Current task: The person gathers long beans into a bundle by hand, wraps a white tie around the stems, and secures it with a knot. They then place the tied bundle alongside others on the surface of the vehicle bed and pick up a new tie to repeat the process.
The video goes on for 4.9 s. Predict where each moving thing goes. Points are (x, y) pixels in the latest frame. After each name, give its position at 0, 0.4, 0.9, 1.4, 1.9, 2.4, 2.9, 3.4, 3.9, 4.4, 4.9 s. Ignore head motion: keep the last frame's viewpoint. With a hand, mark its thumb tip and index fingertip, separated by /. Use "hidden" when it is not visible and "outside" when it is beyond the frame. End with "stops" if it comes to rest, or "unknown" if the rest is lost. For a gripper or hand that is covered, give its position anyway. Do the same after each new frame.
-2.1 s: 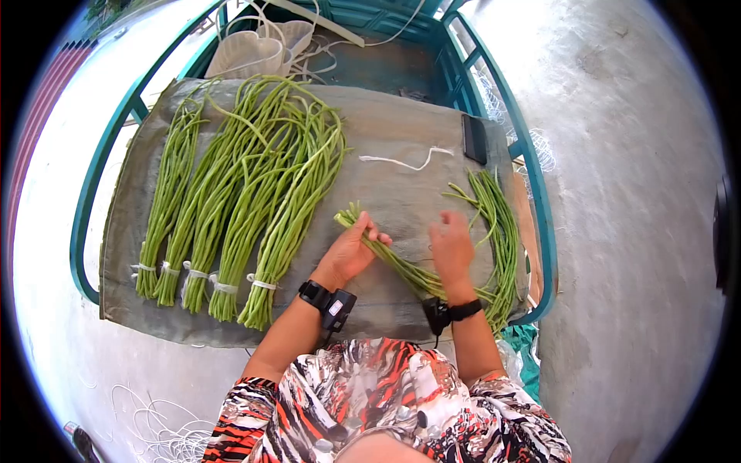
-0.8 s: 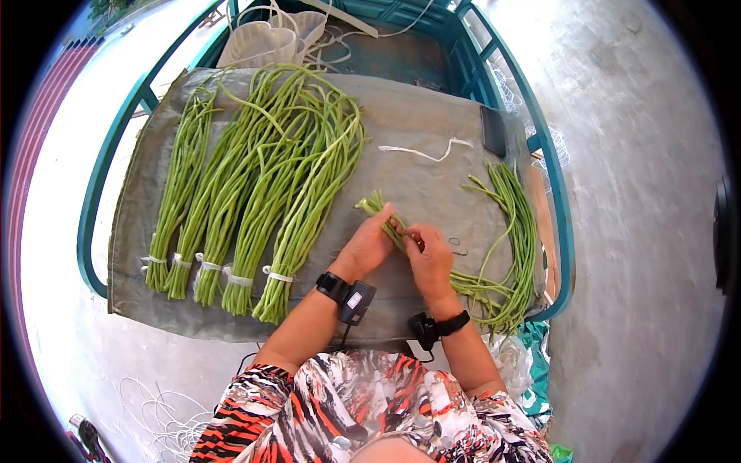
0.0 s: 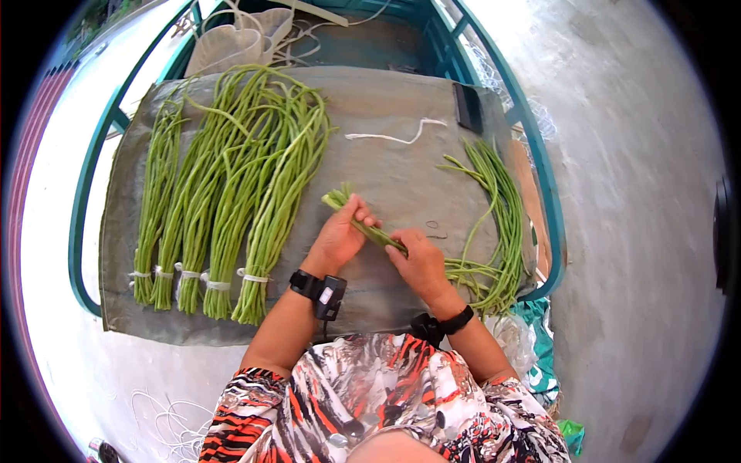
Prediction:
bunch of long green beans: (399, 247) (410, 256) (414, 261) (401, 255) (404, 252) (413, 256) (411, 257) (410, 258) (404, 258) stops
loose long green beans: (508, 211) (508, 211) (508, 211) (508, 211) (508, 211) (508, 211) (501, 196) (499, 190) (496, 200) stops
left hand: (353, 195)/(360, 207) (349, 194)/(357, 204) (350, 196)/(360, 203) (351, 195)/(368, 198) (351, 195)/(362, 202) (349, 192)/(355, 209) (352, 195)/(364, 199) (353, 197)/(365, 199) (352, 194)/(368, 193) stops
right hand: (392, 247)/(396, 238) (493, 256)/(500, 265) (491, 195)/(489, 204) (414, 240)/(418, 240) (414, 258)/(419, 252) (495, 248)/(499, 245) (504, 182)/(515, 175) (503, 178)/(509, 175) (406, 224)/(406, 215) (389, 233)/(390, 228) (396, 233)/(399, 233)

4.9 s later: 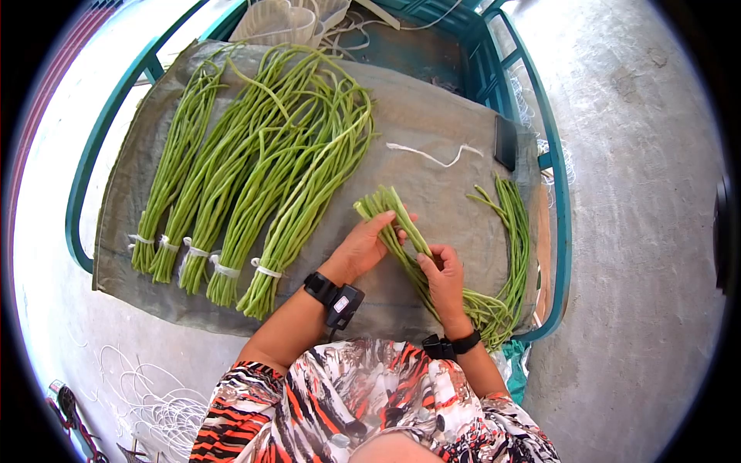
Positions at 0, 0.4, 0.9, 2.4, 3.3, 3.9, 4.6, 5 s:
right hand: (422, 254)/(424, 254) (419, 242)/(423, 245) (419, 250)/(426, 249) (422, 260)/(425, 253) (418, 288)/(433, 268) (510, 238)/(520, 229) (507, 226)/(510, 224) (421, 257)/(426, 249)

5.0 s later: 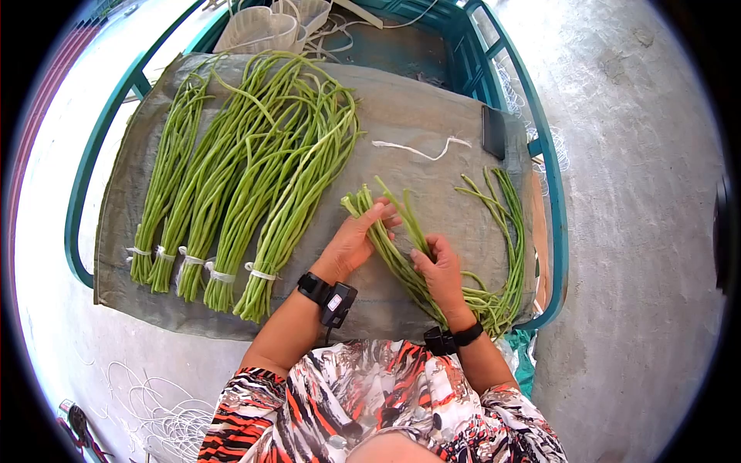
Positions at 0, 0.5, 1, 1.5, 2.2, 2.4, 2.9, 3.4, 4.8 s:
right hand: (413, 252)/(418, 243) (416, 254)/(417, 250) (405, 239)/(410, 235) (403, 248)/(405, 240) (483, 210)/(484, 200) (454, 213)/(454, 207) (408, 237)/(409, 231) (401, 235)/(401, 229) (377, 251)/(393, 233)

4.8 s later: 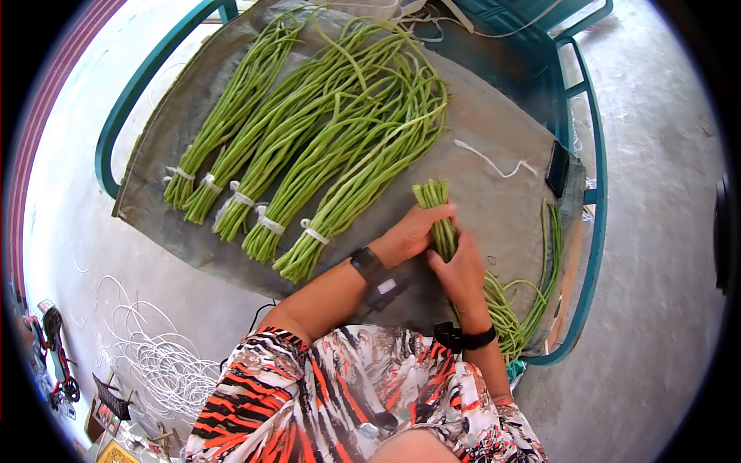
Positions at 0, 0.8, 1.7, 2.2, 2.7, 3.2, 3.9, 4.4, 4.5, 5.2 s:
loose long green beans: (552, 255) (552, 255) (556, 254) (546, 251) (543, 245) (541, 254) (541, 254) (541, 254) (540, 251) (534, 244)
right hand: (436, 247)/(455, 234) (475, 295)/(489, 291) (547, 245)/(556, 247) (537, 243)/(544, 239) (532, 237)/(532, 235) (461, 252)/(463, 248) (463, 235)/(468, 219) (518, 232)/(524, 224) (530, 234)/(538, 227) (528, 235)/(534, 233)

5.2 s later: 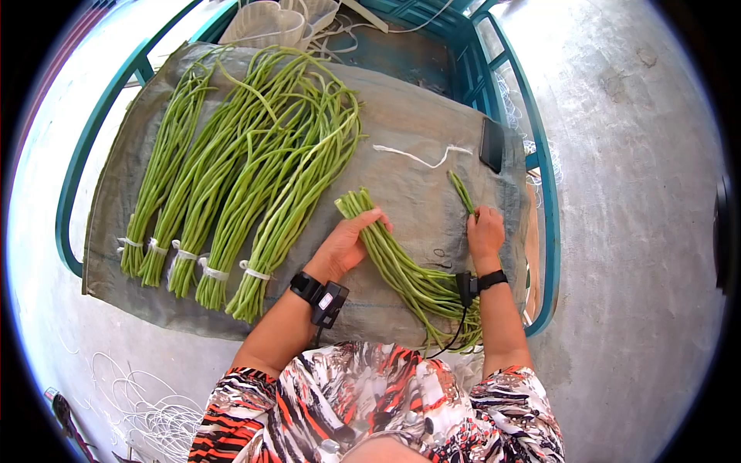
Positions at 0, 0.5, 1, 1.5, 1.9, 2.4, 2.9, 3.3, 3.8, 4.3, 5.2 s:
loose long green beans: (479, 225) (489, 239) (489, 239) (489, 239) (489, 239) (489, 239) (484, 230) (464, 225) hidden hidden hidden
left hand: (377, 211)/(381, 213) (378, 214)/(383, 210) (377, 213)/(393, 214) (378, 211)/(383, 207) (379, 213)/(382, 210) (378, 210)/(378, 216) (375, 212)/(375, 209) (377, 214)/(379, 211) (379, 213)/(395, 211) (381, 214)/(381, 211) (382, 235)/(378, 226)
right hand: (473, 217)/(477, 213) (428, 240)/(432, 237) (405, 246)/(407, 244) (403, 239)/(409, 231) (395, 248)/(399, 237) (473, 263)/(475, 268) (481, 231)/(485, 223) (464, 237)/(464, 227) (416, 250)/(413, 240) (409, 251)/(404, 239) (471, 282)/(477, 277)

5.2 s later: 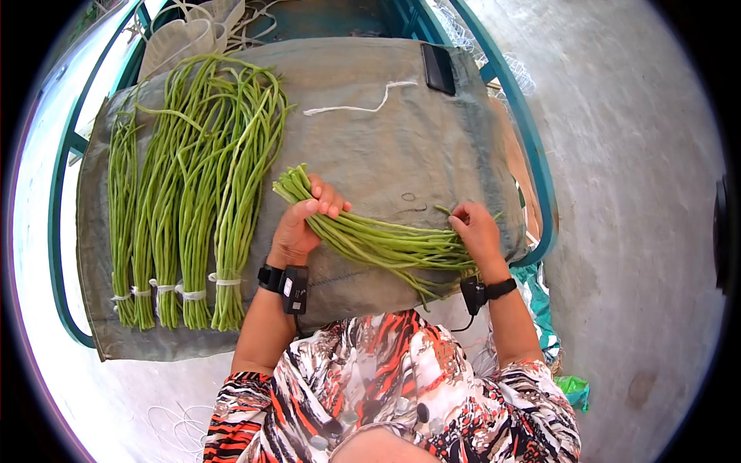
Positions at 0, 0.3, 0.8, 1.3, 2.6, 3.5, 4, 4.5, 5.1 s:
white tie string: (368, 110) (368, 110) (368, 110) (368, 110) (338, 136) (332, 183) hidden hidden (279, 206)
left hand: (318, 204)/(315, 195) (317, 200)/(316, 191) (313, 184)/(312, 179) (311, 182)/(313, 175) (324, 186)/(321, 179) (319, 188)/(311, 184) (315, 188)/(293, 210) (295, 178)/(284, 197) (289, 198)/(275, 197)
right hand: (453, 219)/(458, 212) (496, 196)/(500, 193) (465, 216)/(483, 192) (334, 241)/(341, 180) (347, 146)/(344, 139) (338, 186)/(337, 176) (308, 223)/(314, 206) (304, 222)/(299, 209) (297, 222)/(287, 209)

